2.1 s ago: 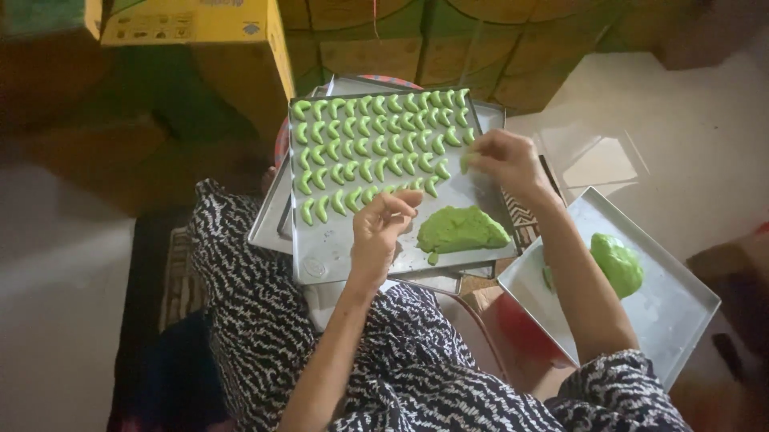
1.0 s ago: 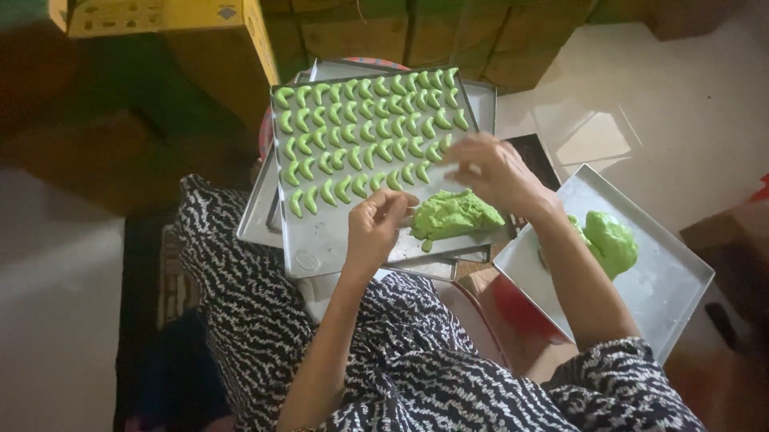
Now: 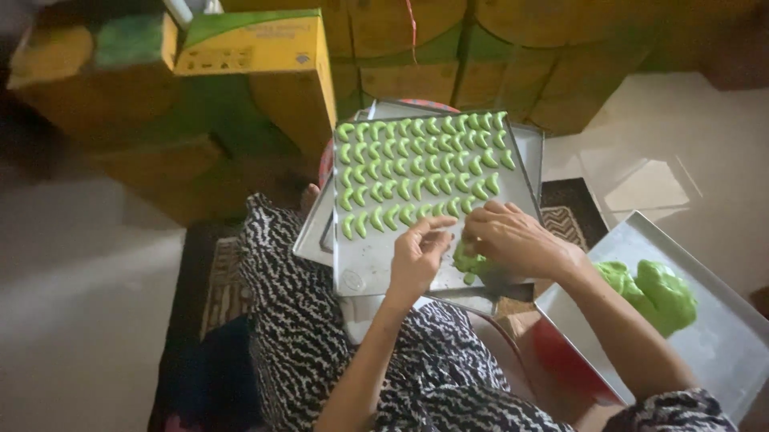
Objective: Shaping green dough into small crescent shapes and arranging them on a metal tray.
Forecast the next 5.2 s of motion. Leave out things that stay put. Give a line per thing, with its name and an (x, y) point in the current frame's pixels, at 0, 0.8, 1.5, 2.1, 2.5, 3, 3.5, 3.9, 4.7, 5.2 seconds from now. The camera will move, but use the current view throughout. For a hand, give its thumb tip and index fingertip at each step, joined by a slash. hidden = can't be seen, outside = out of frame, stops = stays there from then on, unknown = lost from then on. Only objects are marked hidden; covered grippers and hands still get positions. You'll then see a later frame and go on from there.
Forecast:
left hand: (448, 238)/(455, 223) (446, 239)/(457, 232) (477, 258)/(470, 249) (461, 242)/(466, 233) (494, 245)/(483, 226) (462, 238)/(466, 221) (465, 239)/(467, 226) (475, 246)/(474, 238) (459, 228)/(459, 216) (465, 240)/(471, 220)
right hand: (476, 248)/(476, 245) (482, 249)/(476, 247) (493, 258)/(482, 244) (497, 253)/(491, 239) (489, 246)/(494, 225) (486, 250)/(480, 238) (481, 252)/(479, 224) (479, 250)/(474, 237) (476, 251)/(475, 246) (478, 257)/(481, 242)

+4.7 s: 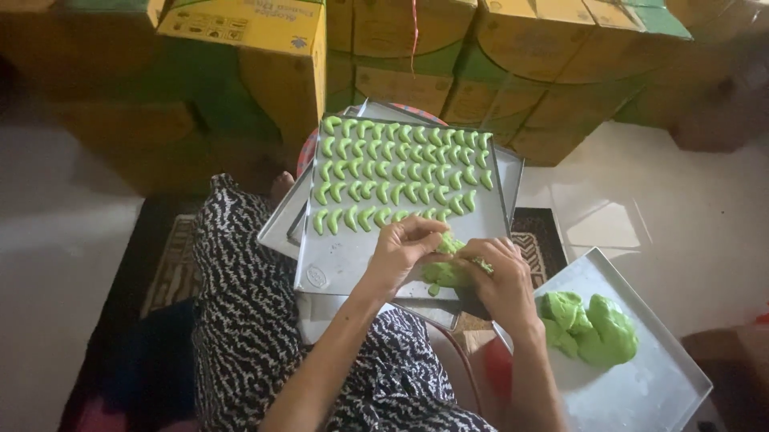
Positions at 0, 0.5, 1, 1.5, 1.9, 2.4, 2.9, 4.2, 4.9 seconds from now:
left hand: (443, 237)/(444, 226) (447, 250)/(456, 231) (450, 255)/(457, 248) (449, 256)/(457, 243) (440, 248)/(449, 233) (446, 242)/(448, 242) (447, 240)/(460, 246) (385, 197)/(439, 183) (376, 195)/(432, 181)
right hand: (456, 262)/(455, 257) (457, 269)/(462, 254) (461, 261)/(460, 247) (465, 257)/(468, 246) (491, 253)/(491, 242) (464, 269)/(461, 263) (457, 254)/(458, 237) (421, 292)/(406, 251) (418, 294)/(402, 261)

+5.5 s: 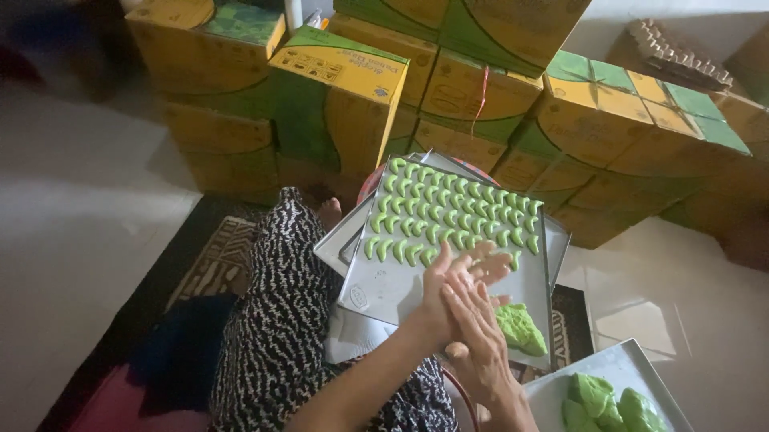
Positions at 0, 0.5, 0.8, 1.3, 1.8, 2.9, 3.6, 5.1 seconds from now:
green dough crescent: hidden hidden hidden hidden (451, 285) (488, 270) (537, 261) (543, 256)
left hand: (443, 243)/(491, 243) (417, 230)/(464, 220) (416, 227)/(461, 220) (440, 244)/(487, 243) (419, 213)/(459, 236) (474, 259)/(477, 268) (460, 254)/(468, 253) (464, 274)/(473, 266)
right hand: (453, 350)/(443, 289) (450, 359)/(441, 298) (445, 351)/(439, 294) (453, 341)/(445, 286) (466, 304)/(465, 263) (489, 272)/(495, 262) (546, 261)/(543, 253) (481, 325)/(474, 316)

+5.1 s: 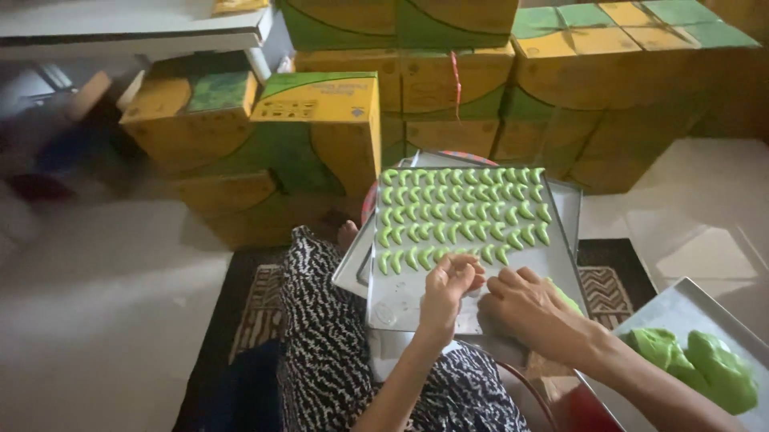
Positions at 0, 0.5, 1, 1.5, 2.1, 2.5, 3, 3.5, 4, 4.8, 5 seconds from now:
left hand: (469, 272)/(476, 261) (480, 284)/(490, 268) (506, 299)/(503, 288) (495, 304)/(499, 292) (498, 291)/(500, 282) (488, 280)/(493, 281) (490, 286)/(489, 265) (493, 289)/(497, 280) (485, 281)/(497, 271) (490, 284)/(498, 280) (493, 288)/(499, 280)
right hand: (501, 318)/(493, 310) (514, 313)/(496, 289) (517, 300)/(510, 282) (526, 300)/(520, 281) (508, 297)/(504, 284) (506, 297)/(508, 278) (501, 299)/(501, 275) (499, 298)/(499, 285) (530, 302)/(523, 293) (503, 297)/(496, 283) (498, 295)/(498, 276)

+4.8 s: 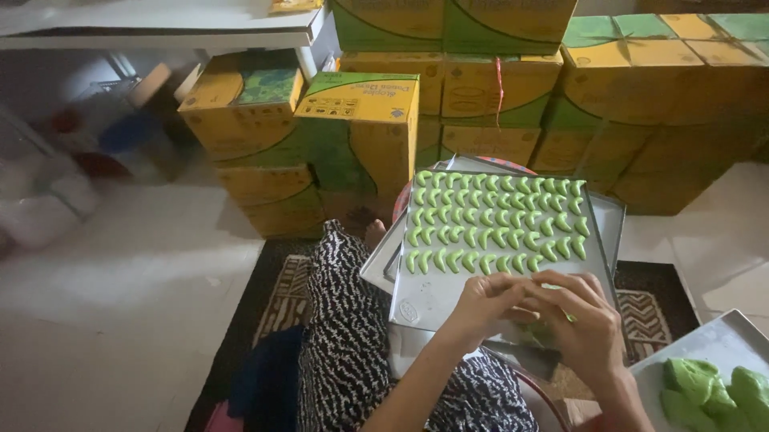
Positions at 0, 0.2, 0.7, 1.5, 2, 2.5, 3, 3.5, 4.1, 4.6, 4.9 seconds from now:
left hand: (521, 292)/(530, 289) (525, 296)/(532, 289) (523, 299)/(534, 288) (522, 294)/(531, 310) (509, 279)/(533, 284) (449, 247)/(494, 231) (448, 245)/(498, 229) (427, 240)/(467, 220) (432, 244)/(478, 227) (447, 252)/(493, 235) (443, 253)/(486, 235)
right hand: (534, 307)/(528, 291) (529, 304)/(530, 284) (533, 305)/(535, 294) (531, 305)/(534, 295) (525, 301)/(528, 298) (487, 345)/(472, 288) (481, 341)/(469, 282) (482, 367)/(459, 303) (484, 364)/(461, 298) (477, 367)/(465, 297) (481, 373)/(464, 303)

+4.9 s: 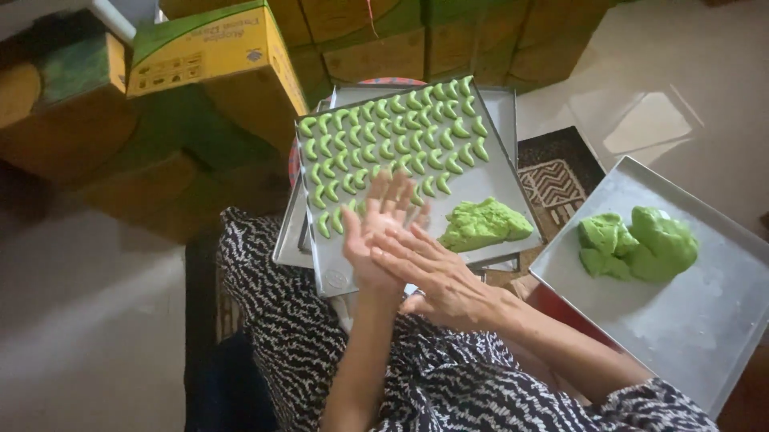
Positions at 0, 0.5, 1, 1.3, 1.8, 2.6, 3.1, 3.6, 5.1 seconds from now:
green dough crescent: hidden (395, 248) (398, 239) (418, 209) (422, 202) (419, 192) (413, 193) (406, 196) (423, 203)
left hand: (339, 206)/(381, 170) (352, 197)/(396, 166) (349, 194)/(391, 164) (412, 205)/(418, 197) (412, 203)/(417, 193) (418, 205)/(411, 192) (418, 205)/(407, 193) (396, 203)/(399, 190) (424, 220)/(415, 197)
right hand: (404, 319)/(374, 252) (396, 221)/(387, 200) (406, 236)/(399, 224) (419, 204)/(420, 196) (424, 208)/(423, 196) (418, 219)/(419, 209) (426, 225)/(426, 221) (459, 232)/(454, 215) (429, 218)/(422, 213)

